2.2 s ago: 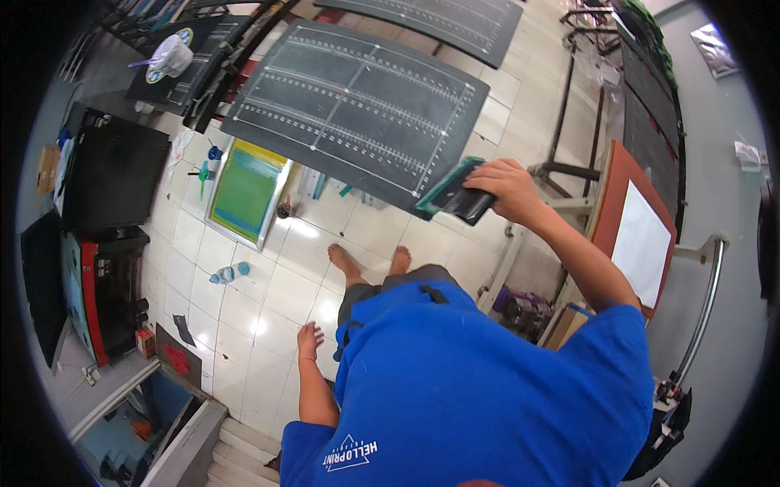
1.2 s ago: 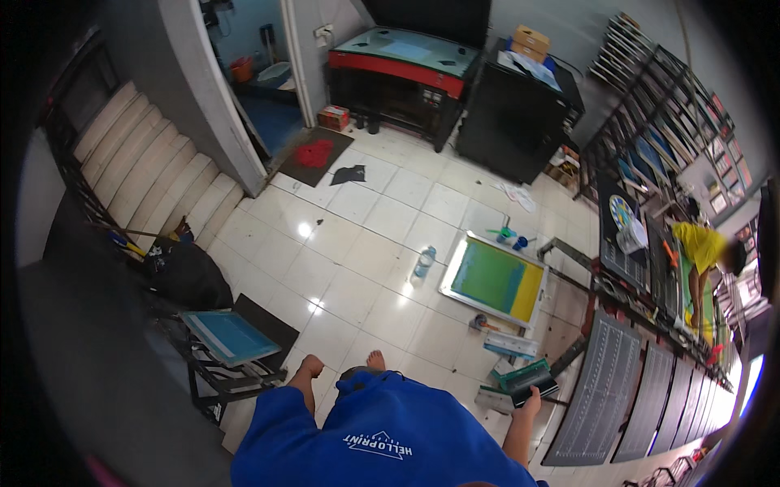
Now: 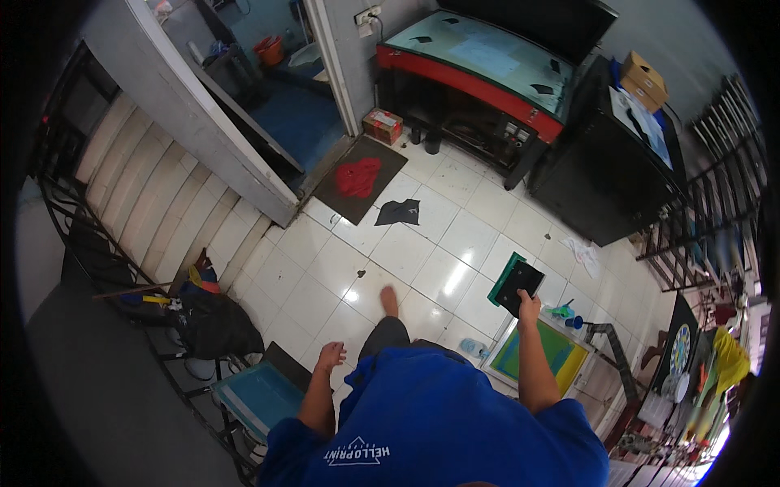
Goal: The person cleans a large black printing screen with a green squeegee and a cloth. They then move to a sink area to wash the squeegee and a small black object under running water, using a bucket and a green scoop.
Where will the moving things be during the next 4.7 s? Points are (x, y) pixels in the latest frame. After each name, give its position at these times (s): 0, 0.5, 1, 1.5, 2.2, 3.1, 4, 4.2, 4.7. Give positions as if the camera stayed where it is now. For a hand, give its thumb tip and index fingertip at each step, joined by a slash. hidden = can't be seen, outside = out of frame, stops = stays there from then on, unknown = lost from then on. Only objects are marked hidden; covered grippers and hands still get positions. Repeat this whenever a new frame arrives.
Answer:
black squeegee with green blade: (516, 284) (536, 321) (486, 225) (468, 230) (530, 272) outside outside outside outside
dark gray cloth: (399, 212) (399, 212) (399, 212) (414, 208) (414, 206) outside (599, 451) (594, 460) outside
left hand: (341, 342)/(343, 345) (348, 259)/(346, 268) (395, 222)/(390, 222) (406, 212)/(403, 214) (406, 209)/(404, 206) outside (602, 453)/(605, 448) (593, 466)/(594, 461) outside
right hand: (520, 291)/(521, 288) (539, 319)/(539, 323) (488, 226)/(489, 228) (470, 231)/(470, 233) (531, 280)/(532, 277) outside outside outside outside

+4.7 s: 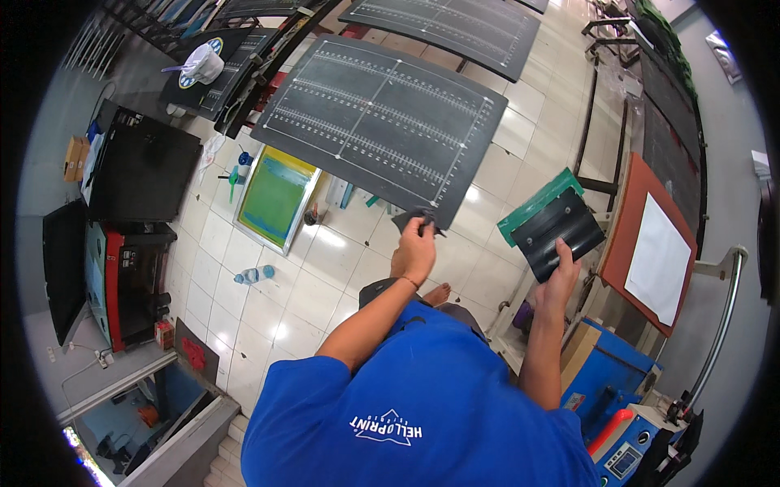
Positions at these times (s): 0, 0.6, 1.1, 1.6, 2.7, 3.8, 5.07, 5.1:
black squeegee with green blade: (552, 228) (597, 189) (621, 142) (575, 58) (547, 20) (557, 34) (537, 28) (538, 29)
dark gray cloth: (417, 220) (481, 214) (488, 180) (493, 150) (436, 73) (367, 52) (259, 131) (257, 138)
left hand: (430, 224)/(428, 223) (476, 224)/(477, 223) (514, 114)/(514, 111) (486, 182)/(486, 178) (461, 85)/(458, 84) (382, 64)/(381, 65) (246, 149)/(246, 154) (245, 157)/(245, 163)
right hand: (561, 240)/(565, 230) (606, 201)/(606, 192) (629, 148)/(630, 144) (586, 61)/(581, 57) (558, 20)/(552, 17) (567, 33)/(563, 33) (546, 25)/(544, 25) (547, 26)/(545, 26)

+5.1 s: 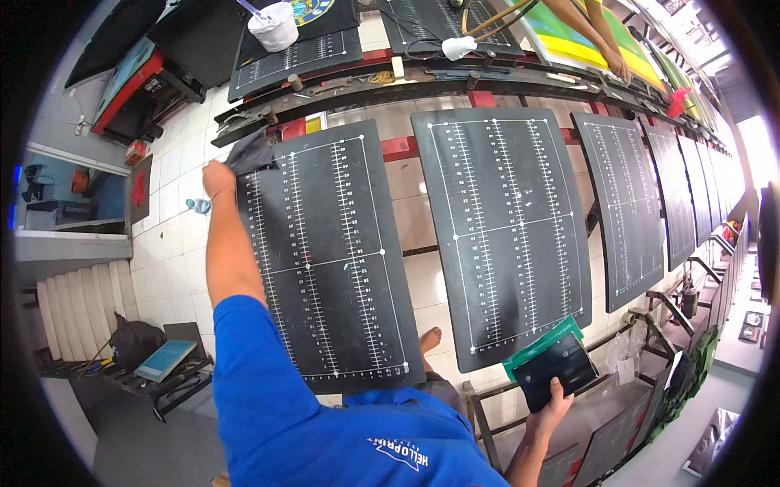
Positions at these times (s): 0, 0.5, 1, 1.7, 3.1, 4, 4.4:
black squeegee with green blade: (551, 365) (543, 370) (535, 439) (426, 437) (259, 378) (616, 350) (651, 266)
dark gray cloth: (250, 153) (324, 120) (412, 289) (345, 382) (229, 341) (282, 379) (322, 406)
left hand: (222, 167)/(220, 169) (362, 114)/(356, 115) (431, 320)/(430, 316) (325, 381)/(321, 372) (224, 347)/(225, 345) (274, 366)/(275, 369) (307, 413)/(307, 416)
right hand: (556, 380)/(564, 366) (545, 388)/(554, 374) (531, 452)/(540, 442) (426, 449)/(430, 436) (261, 392)/(271, 377) (609, 370)/(616, 364) (654, 282)/(659, 272)

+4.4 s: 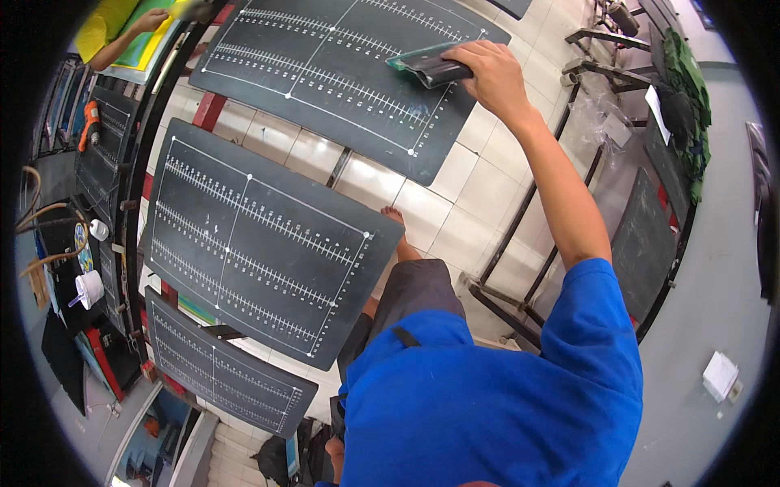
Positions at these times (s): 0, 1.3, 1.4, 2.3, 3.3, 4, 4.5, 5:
black squeegee with green blade: (430, 65) (437, 71) (411, 101) (258, 468) outside outside outside outside
dark gray cloth: (336, 416) (357, 405) (361, 405) (303, 466) outside outside outside outside
left hand: (330, 430)/(334, 430) (354, 422)/(358, 421) (357, 422)/(360, 420) (312, 469)/(310, 465) outside outside outside outside
right hand: (466, 72)/(452, 56) (466, 89)/(460, 74) (439, 118)/(435, 100) (257, 469)/(253, 464) outside outside outside outside

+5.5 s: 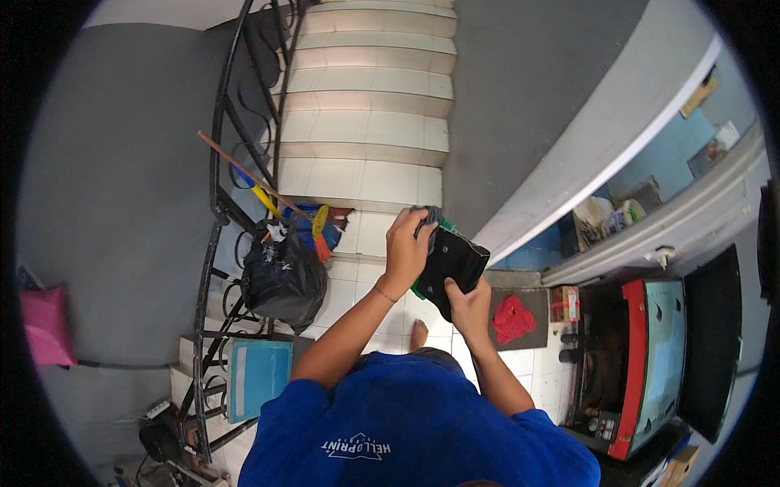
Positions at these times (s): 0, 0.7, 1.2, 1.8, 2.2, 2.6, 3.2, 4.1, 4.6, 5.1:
black squeegee with green blade: (450, 268) (394, 218) (393, 219) (362, 235) (425, 259) (435, 280) (433, 275) (381, 219) (312, 208) (271, 189)
dark gray cloth: (428, 222) (360, 215) (354, 222) (312, 228) (396, 254) (418, 294) (416, 291) (358, 237) (290, 195) (252, 169)
left hand: (432, 224)/(427, 215) (364, 222)/(360, 215) (356, 232)/(354, 219) (330, 242)/(309, 221) (363, 299)/(362, 298) (415, 351)/(410, 348) (416, 349)/(416, 350) (252, 283)/(251, 281) (319, 255)/(303, 240) (268, 211)/(257, 208)
right hand: (451, 280)/(456, 268) (398, 222)/(396, 216) (398, 222)/(401, 217) (364, 236)/(362, 234) (429, 259)/(425, 260) (436, 288)/(431, 289) (432, 286)/(429, 285) (385, 226)/(376, 229) (321, 210)/(315, 210) (287, 197)/(270, 206)

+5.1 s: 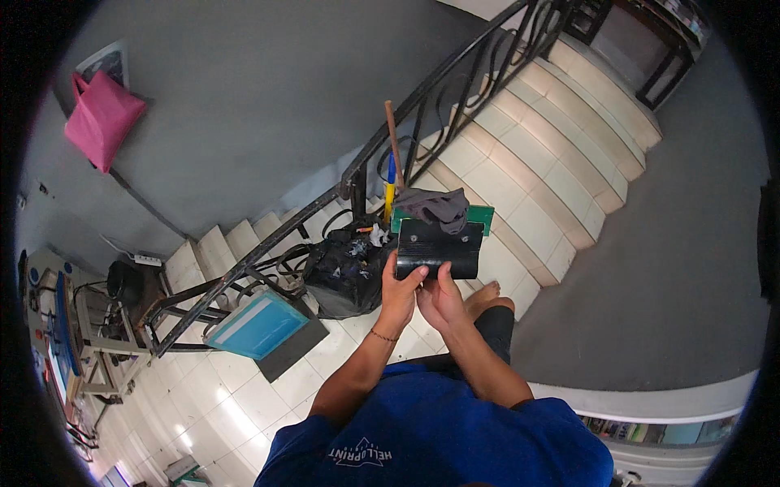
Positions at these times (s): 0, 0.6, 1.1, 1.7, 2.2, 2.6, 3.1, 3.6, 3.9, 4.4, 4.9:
black squeegee with green blade: (439, 243) (394, 255) (402, 273) (396, 279) (343, 252) (364, 271) (351, 254) (352, 256) (375, 250) (361, 252) (359, 251)
dark gray cloth: (435, 207) (422, 220) (424, 237) (416, 216) (460, 225) (391, 252) (411, 259) (411, 255) (426, 277) (485, 231) (399, 279)
left hand: (423, 265)/(413, 248) (364, 243)/(372, 238) (380, 271)/(380, 262) (382, 263)/(377, 257) (313, 241)/(313, 234) (344, 254)/(349, 248) (316, 243)/(331, 235) (318, 252)/(330, 242) (381, 272)/(329, 223) (353, 260)/(352, 255) (358, 266)/(358, 262)
right hand: (447, 263)/(422, 253) (442, 260)/(453, 204) (429, 242)/(440, 231) (418, 224)/(429, 220) (455, 234)/(457, 213) (415, 267)/(399, 248) (427, 261)/(414, 243) (410, 255)/(410, 241) (435, 249)/(421, 253) (496, 219)/(483, 220) (412, 276)/(407, 258)

